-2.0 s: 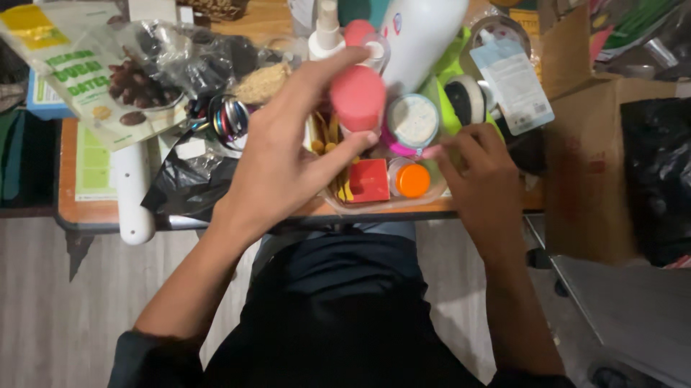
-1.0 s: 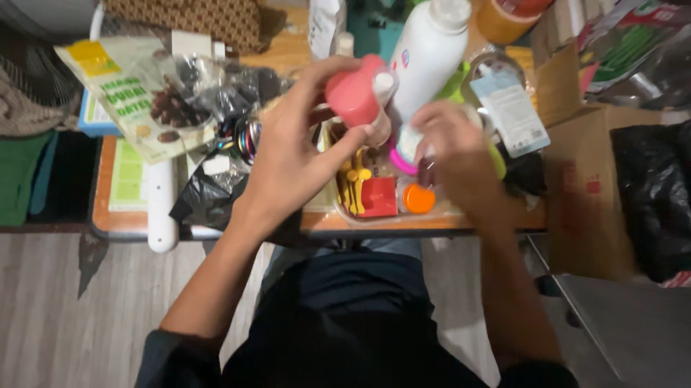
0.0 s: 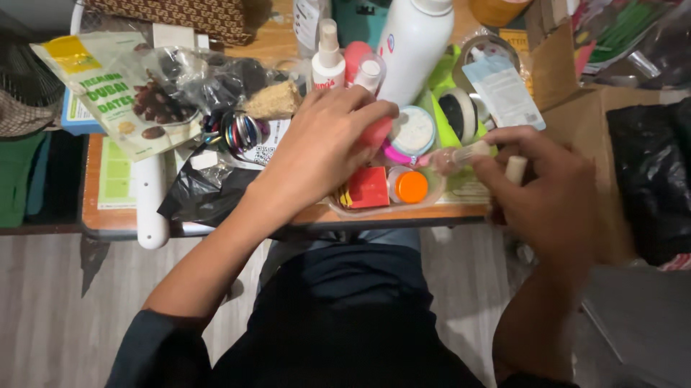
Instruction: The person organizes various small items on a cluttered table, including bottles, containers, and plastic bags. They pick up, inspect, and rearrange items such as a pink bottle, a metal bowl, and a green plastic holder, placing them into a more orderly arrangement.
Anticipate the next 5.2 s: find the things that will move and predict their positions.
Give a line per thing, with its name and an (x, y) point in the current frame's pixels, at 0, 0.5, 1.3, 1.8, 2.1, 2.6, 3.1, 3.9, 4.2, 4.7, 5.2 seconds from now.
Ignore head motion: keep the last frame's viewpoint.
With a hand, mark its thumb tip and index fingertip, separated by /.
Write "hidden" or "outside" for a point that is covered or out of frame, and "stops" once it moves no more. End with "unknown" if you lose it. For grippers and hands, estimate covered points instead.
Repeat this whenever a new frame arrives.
pink-capped bottle: (375, 131) (370, 143) stops
pale pink nail polish bottle: (451, 158) (440, 164) (346, 120) (351, 128) hidden hidden hidden hidden hidden hidden hidden
dark red nail polish bottle: (507, 189) (492, 193) (390, 128) (385, 127) (436, 130) (443, 176) (479, 189) (448, 151) (375, 135) (342, 134) (342, 138)
left hand: (375, 150)/(392, 111) (374, 151)/(386, 110) (311, 156)/(341, 134) (321, 146)/(339, 125) (339, 147)/(351, 135) (336, 146)/(346, 143) (344, 131)/(364, 120) (352, 153)/(349, 146) (335, 143)/(343, 123) (330, 140)/(309, 82) (330, 141)/(317, 84)
right hand: (477, 161)/(489, 140) (460, 169)/(467, 151) (359, 112)/(361, 94) (353, 122)/(353, 108) (413, 106)/(408, 104) (428, 134)/(424, 135) (516, 131)/(489, 162) (475, 153)/(473, 150) (399, 134)/(393, 122) (361, 137)/(351, 129) (338, 143)/(341, 126)

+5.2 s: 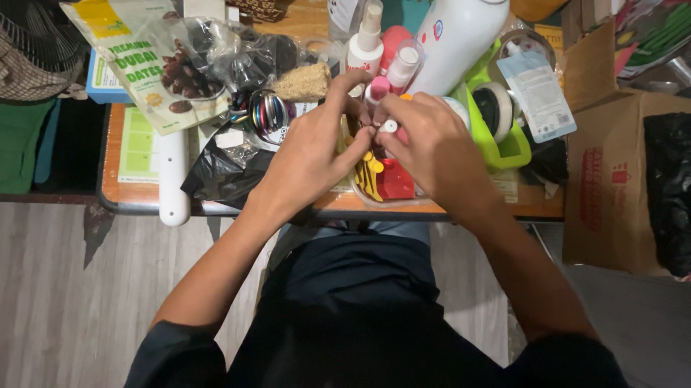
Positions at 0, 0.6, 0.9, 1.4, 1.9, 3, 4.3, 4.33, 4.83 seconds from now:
left hand: (371, 133)/(366, 71) (376, 133)/(386, 118) (385, 155)/(388, 143) (387, 161)/(379, 141) (403, 163)/(379, 142) (400, 155)/(371, 141) (400, 150)/(413, 117) (400, 151)/(414, 120) (425, 161)/(419, 105)
right hand: (378, 136)/(383, 118) (392, 144)/(393, 97) (437, 150)/(429, 134) (417, 156)/(424, 139) (415, 168)/(423, 135) (400, 210)/(413, 183) (414, 189)/(436, 131) (415, 189)/(436, 130) (468, 169)/(487, 121)

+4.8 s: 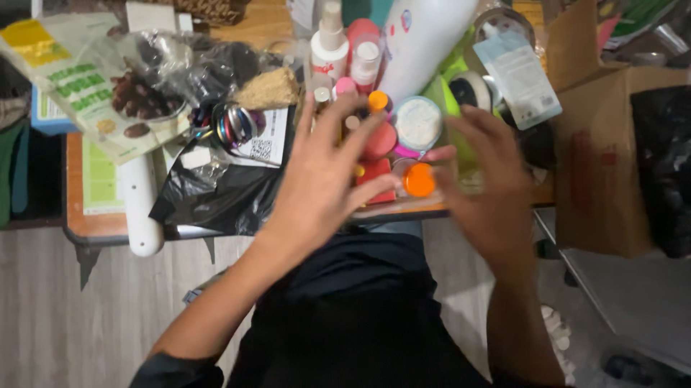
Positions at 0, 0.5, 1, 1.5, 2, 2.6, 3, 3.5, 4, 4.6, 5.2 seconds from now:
large white powder bottle: (423, 39) (431, 44) (438, 49) (432, 50) stops
right hand: (436, 176)/(449, 127) (480, 97)/(520, 34) (440, 56)/outside (459, 169)/(466, 150) (448, 169)/(447, 157) (444, 166)/(447, 151) (432, 154)/(429, 130) (423, 158)/(419, 139) (442, 173)/(441, 160) (445, 213)/(421, 191) (531, 185)/(540, 177)

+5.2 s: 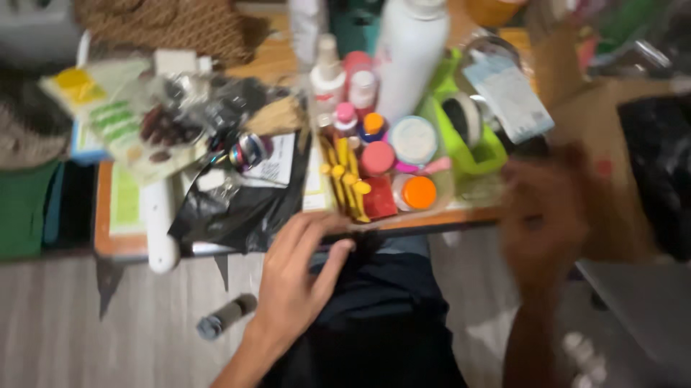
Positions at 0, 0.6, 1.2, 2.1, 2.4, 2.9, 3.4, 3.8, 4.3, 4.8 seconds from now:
blue and white spout pouch: (509, 97) (493, 69) (431, 173) (461, 167) (448, 160) (541, 150) (507, 86) (465, 49) (445, 74) (432, 82)
left hand: (344, 237)/(339, 218) (347, 242)/(347, 226) (401, 253)/(384, 192) (339, 211)/(336, 173) (355, 178)/(354, 159) (339, 171)/(344, 153) (342, 187)/(346, 155) (303, 198)/(300, 176) stops
right hand: (503, 183)/(510, 174) (473, 91)/(519, 44) (450, 168)/(478, 118) (471, 194)/(475, 191) (445, 185)/(450, 180) (524, 177)/(533, 174) (502, 115)/(500, 119) (460, 65)/(460, 65) (439, 88)/(457, 78) (439, 79)/(450, 62)

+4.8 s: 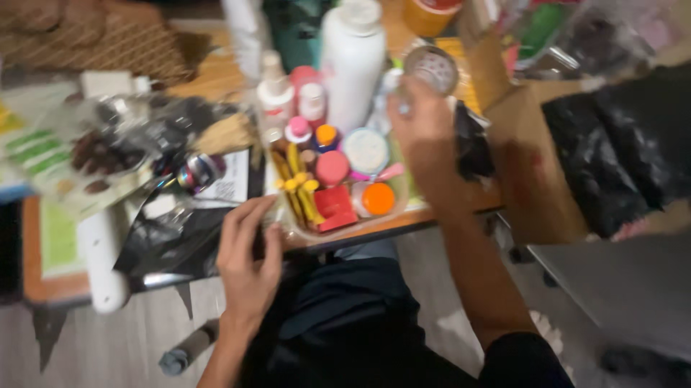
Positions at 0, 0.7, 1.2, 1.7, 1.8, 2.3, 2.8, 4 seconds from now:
small clear packet with white label: (166, 213) (166, 213) (156, 212) (231, 249) (303, 250) (594, 47) hidden hidden
left hand: (270, 225)/(265, 200) (277, 233)/(274, 208) (166, 232)/(136, 195) (238, 264)/(215, 241) (303, 276)/(287, 252) (310, 263)/(310, 246) (224, 265)/(215, 246) (327, 230)/(315, 194)
right hand: (388, 96)/(397, 80) (390, 99)/(397, 88) (389, 212)/(389, 193) (234, 265)/(230, 218) (310, 265)/(306, 226) (571, 41)/(594, 28) (486, 128)/(496, 97) (469, 131)/(491, 107)

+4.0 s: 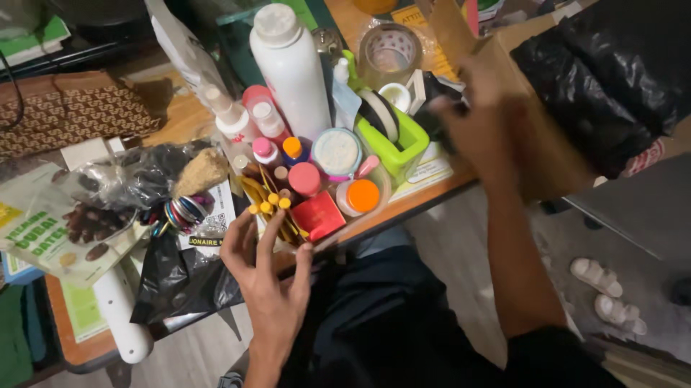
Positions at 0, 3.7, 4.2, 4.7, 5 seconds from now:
crumpled white cloth: hidden (135, 236) (105, 248) (162, 268) (99, 287)
black bundle in plastic wrap: (437, 108) (201, 243) (160, 265) (228, 272) (219, 270)
left hand: (306, 244)/(282, 213) (206, 241)/(173, 223) (179, 248)/(103, 242) (178, 285)/(168, 245) (121, 304)/(91, 283)

